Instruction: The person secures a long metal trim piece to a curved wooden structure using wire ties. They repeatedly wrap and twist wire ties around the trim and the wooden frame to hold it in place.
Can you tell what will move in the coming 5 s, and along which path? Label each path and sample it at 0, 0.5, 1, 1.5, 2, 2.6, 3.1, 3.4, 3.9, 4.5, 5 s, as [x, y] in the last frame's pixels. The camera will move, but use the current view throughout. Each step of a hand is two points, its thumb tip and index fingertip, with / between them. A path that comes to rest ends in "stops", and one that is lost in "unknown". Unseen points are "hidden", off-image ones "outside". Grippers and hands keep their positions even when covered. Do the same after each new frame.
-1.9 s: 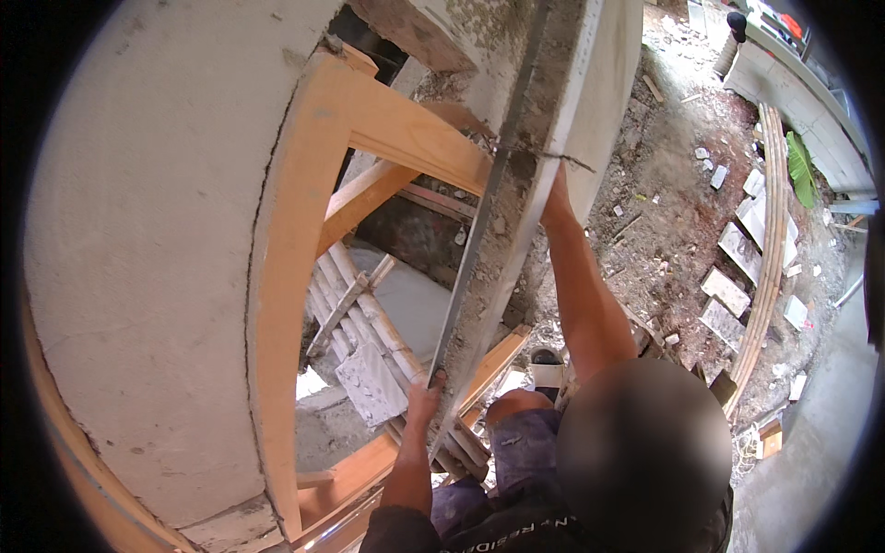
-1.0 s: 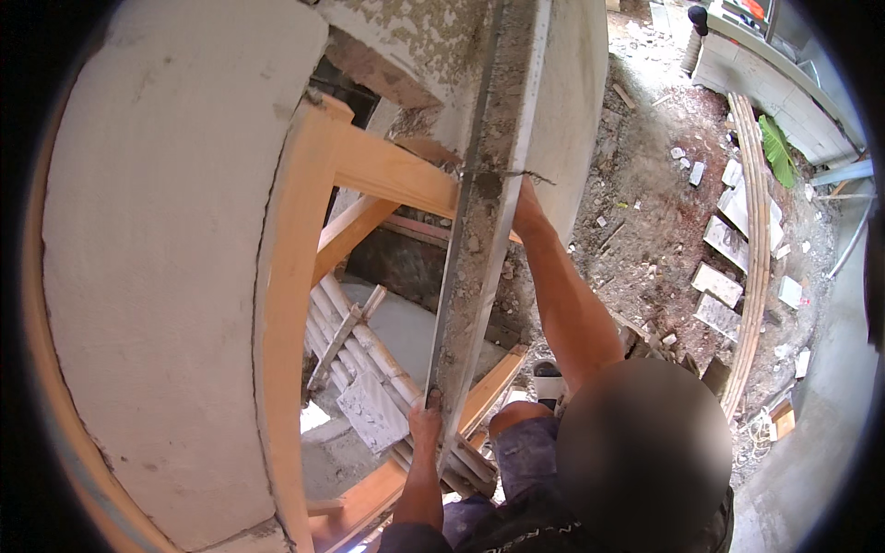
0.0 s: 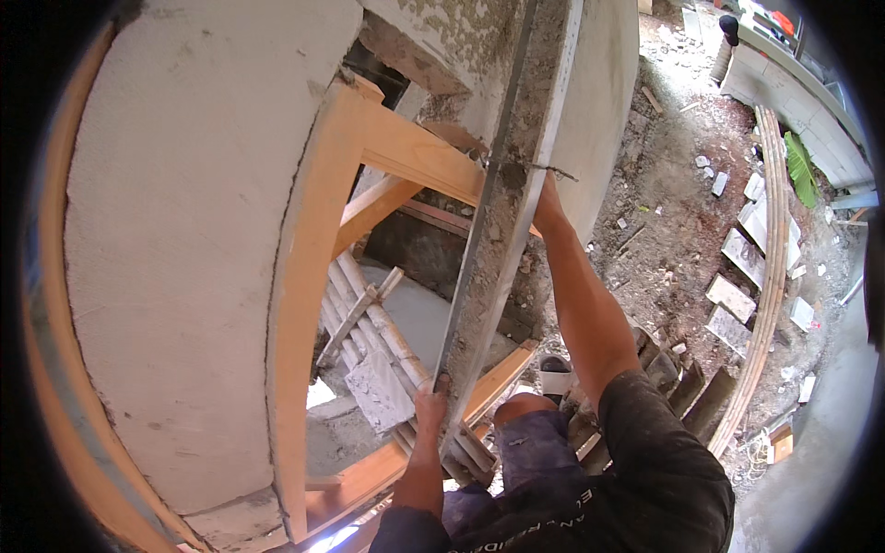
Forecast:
long metal trim channel: [503, 214] [498, 212] [491, 214] [500, 217] [506, 217] [510, 215] [503, 220] [524, 229] [508, 365] [428, 444] [353, 487]
left hand: [445, 377]/[442, 385] [441, 372]/[440, 381] [440, 370]/[435, 378] [443, 372]/[440, 380] [447, 369]/[444, 380] [447, 369]/[444, 374] [444, 371]/[441, 379] [456, 377]/[452, 379] [478, 391]/[471, 390] [417, 460]/[424, 444] [393, 467]/[390, 455]
right hand: [519, 169]/[509, 168] [496, 181]/[496, 159] [492, 172]/[492, 156] [497, 179]/[489, 167] [515, 169]/[508, 155] [518, 171]/[512, 159] [515, 184]/[508, 170] [550, 202]/[546, 192] [572, 200]/[575, 149] [309, 368]/[260, 253] [224, 543]/[196, 487]

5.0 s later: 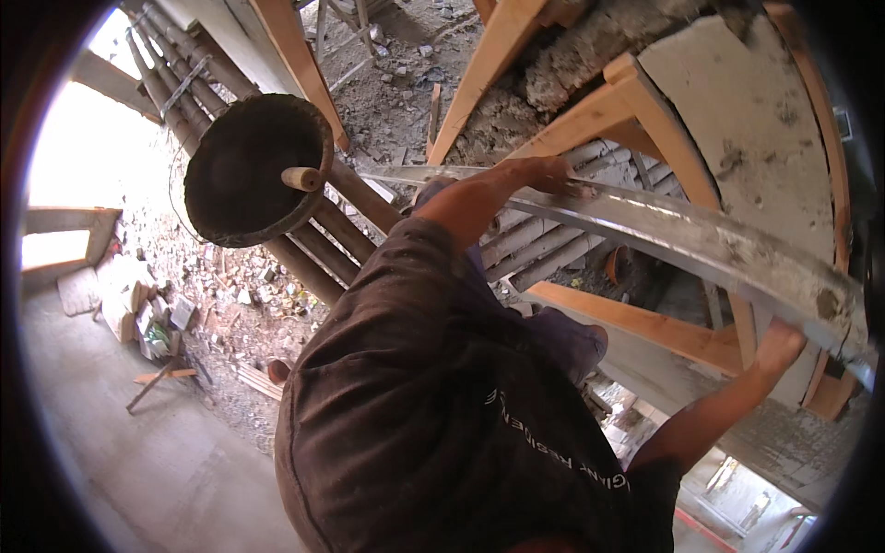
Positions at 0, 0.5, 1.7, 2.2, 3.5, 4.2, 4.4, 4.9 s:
long metal trim channel: [650, 224] [603, 34] outside outside [802, 196] [819, 242] [791, 252] [728, 359]
left hand: [573, 198]/[570, 186] [380, 73]/[389, 71] [479, 59]/[429, 33] [423, 134]/[394, 95] [709, 234]/[725, 199] [758, 330]/[781, 293] [733, 290]/[783, 267] [527, 229]/[533, 203]

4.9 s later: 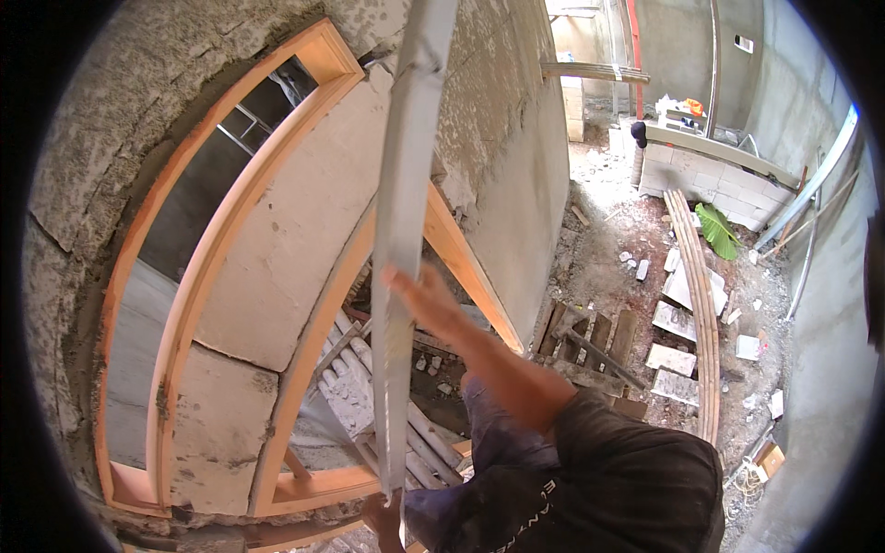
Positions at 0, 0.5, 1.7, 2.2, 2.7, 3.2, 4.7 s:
long metal trim channel: [398, 249] [461, 249] [513, 223] [531, 192] [477, 236] [515, 171] hidden
left hand: [399, 495]/[378, 497] [417, 482]/[381, 469] [470, 356]/[444, 357] [564, 264]/[536, 226] [386, 413]/[371, 391] [440, 288]/[406, 279] [378, 426]/[379, 422]
right hand: [384, 275]/[384, 267] [454, 281]/[431, 280] [540, 273]/[532, 268] [423, 354]/[430, 340] [538, 154]/[515, 157] [485, 253]/[484, 207] [544, 331]/[552, 308]

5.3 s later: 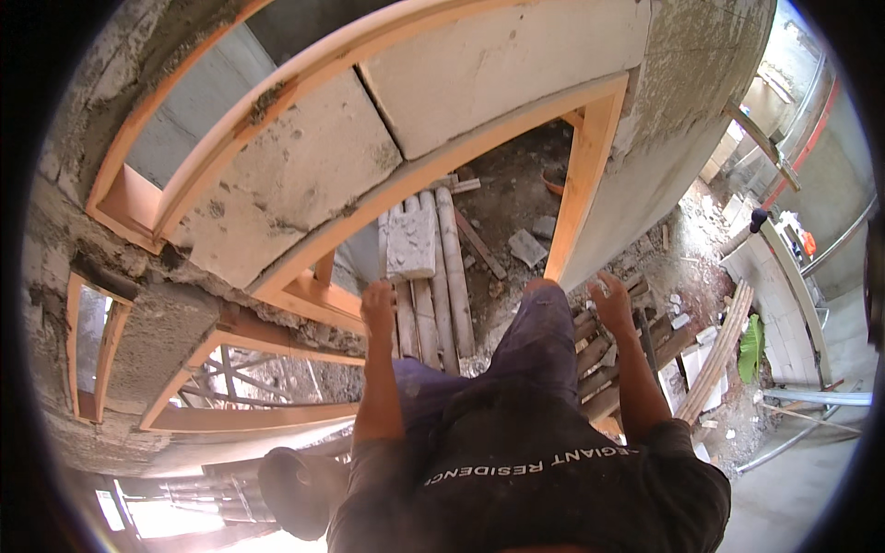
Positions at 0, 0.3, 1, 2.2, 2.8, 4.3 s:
left hand: [385, 289]/[383, 286] [364, 294]/[361, 290] [346, 349]/[339, 349] [319, 346]/[291, 352] [331, 355]/[351, 348] [267, 321]/[272, 320]
right hand: [592, 286]/[600, 275] [592, 300]/[601, 290] [562, 280]/[568, 270] [520, 277]/[521, 268] [308, 344]/[322, 344] [331, 355]/[331, 335]

